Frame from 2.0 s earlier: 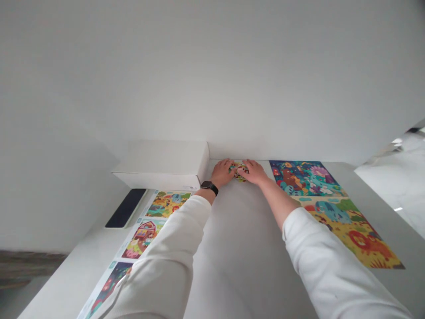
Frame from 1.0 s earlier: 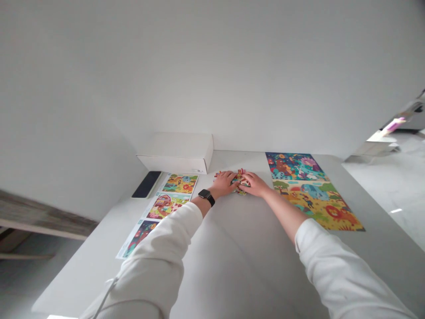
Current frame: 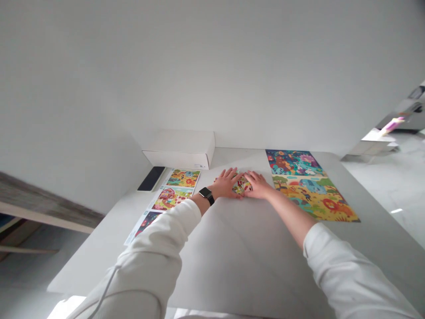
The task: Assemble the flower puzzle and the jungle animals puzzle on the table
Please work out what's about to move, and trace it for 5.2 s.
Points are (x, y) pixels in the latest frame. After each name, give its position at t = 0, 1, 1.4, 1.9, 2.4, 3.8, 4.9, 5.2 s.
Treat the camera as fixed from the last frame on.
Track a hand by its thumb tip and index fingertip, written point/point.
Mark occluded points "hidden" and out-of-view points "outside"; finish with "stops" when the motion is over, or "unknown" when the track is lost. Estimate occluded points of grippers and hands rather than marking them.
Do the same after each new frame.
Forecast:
red, white and yellow puzzle piece: hidden hidden hidden hidden hidden (259, 179) (243, 195) (241, 198)
left hand: (240, 199)/(241, 175) (229, 188)/(232, 173) (229, 182)/(232, 181) (237, 193)/(236, 195) (243, 204)/(241, 203) (237, 202)/(237, 204) (242, 200)/(237, 201) (241, 201)/(237, 202)
right hand: (242, 194)/(242, 175) (246, 186)/(248, 176) (259, 174)/(258, 168) (268, 188)/(265, 183) (270, 187)/(269, 181) (263, 183)/(261, 177) (243, 200)/(248, 189) (249, 208)/(251, 196)

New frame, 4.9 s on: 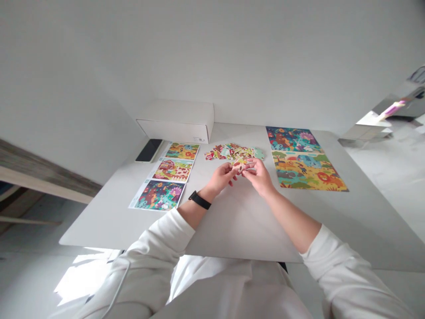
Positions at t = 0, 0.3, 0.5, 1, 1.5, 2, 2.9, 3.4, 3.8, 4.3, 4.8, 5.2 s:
red, white and yellow puzzle piece: (242, 167) (241, 169) (245, 178) (246, 177) (254, 178) (263, 182) (262, 186) stops
left hand: (242, 169)/(236, 172) (241, 170)/(236, 173) (247, 178)/(242, 179) (245, 176)/(239, 180) (244, 177)/(241, 175) (244, 179)/(242, 177) (244, 178)/(240, 181) (239, 169)/(234, 181) (237, 171)/(236, 170) (237, 174)/(237, 172) stops
right hand: (242, 171)/(247, 161) (247, 177)/(249, 169) (248, 178)/(247, 176) (247, 179)/(247, 175) (254, 179)/(256, 177) (262, 181)/(265, 181) (261, 180)/(265, 181) (267, 166)/(263, 187) (265, 172)/(263, 166) (261, 162)/(262, 153) (259, 161)/(258, 153) (254, 156)/(255, 147)

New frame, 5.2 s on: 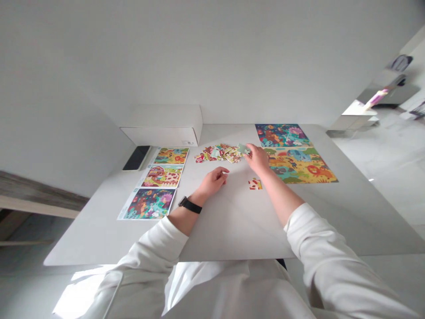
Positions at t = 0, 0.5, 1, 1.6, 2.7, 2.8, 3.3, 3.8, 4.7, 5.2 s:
pile of loose puzzle pieces: (220, 153) (220, 153) (220, 153) (220, 153) (220, 153) (220, 153) (220, 153) (229, 150) (226, 152) (223, 152)
light blue and green puzzle piece: hidden hidden hidden hidden (226, 167) (225, 167) (220, 153) hidden hidden hidden
red striped puzzle piece: hidden hidden hidden hidden (249, 155) (248, 154) (256, 147) stops
left hand: (227, 176)/(228, 174) (227, 177)/(229, 174) (227, 177)/(229, 174) (227, 178)/(230, 175) (222, 169)/(220, 165) (222, 169)/(219, 165) (217, 153)/(216, 149) (244, 154)/(243, 147) (241, 157)/(245, 145) (238, 157)/(244, 146)
right hand: (245, 155)/(245, 146) (246, 158)/(243, 148) (249, 158)/(246, 148) (253, 149)/(256, 140) (250, 159)/(249, 151) (249, 158)/(248, 152) (254, 149)/(258, 144) (253, 150)/(258, 143) stops

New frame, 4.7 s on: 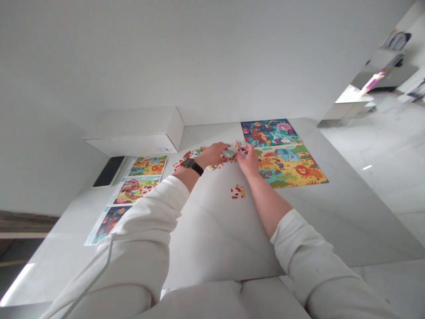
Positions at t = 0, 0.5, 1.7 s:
red striped puzzle piece: (240, 147) (239, 149) (227, 161)
left hand: (226, 160)/(230, 147) (222, 161)/(228, 148) (194, 162)/(189, 167)
right hand: (237, 152)/(244, 144) (237, 154)/(243, 144) (234, 167)/(227, 156)

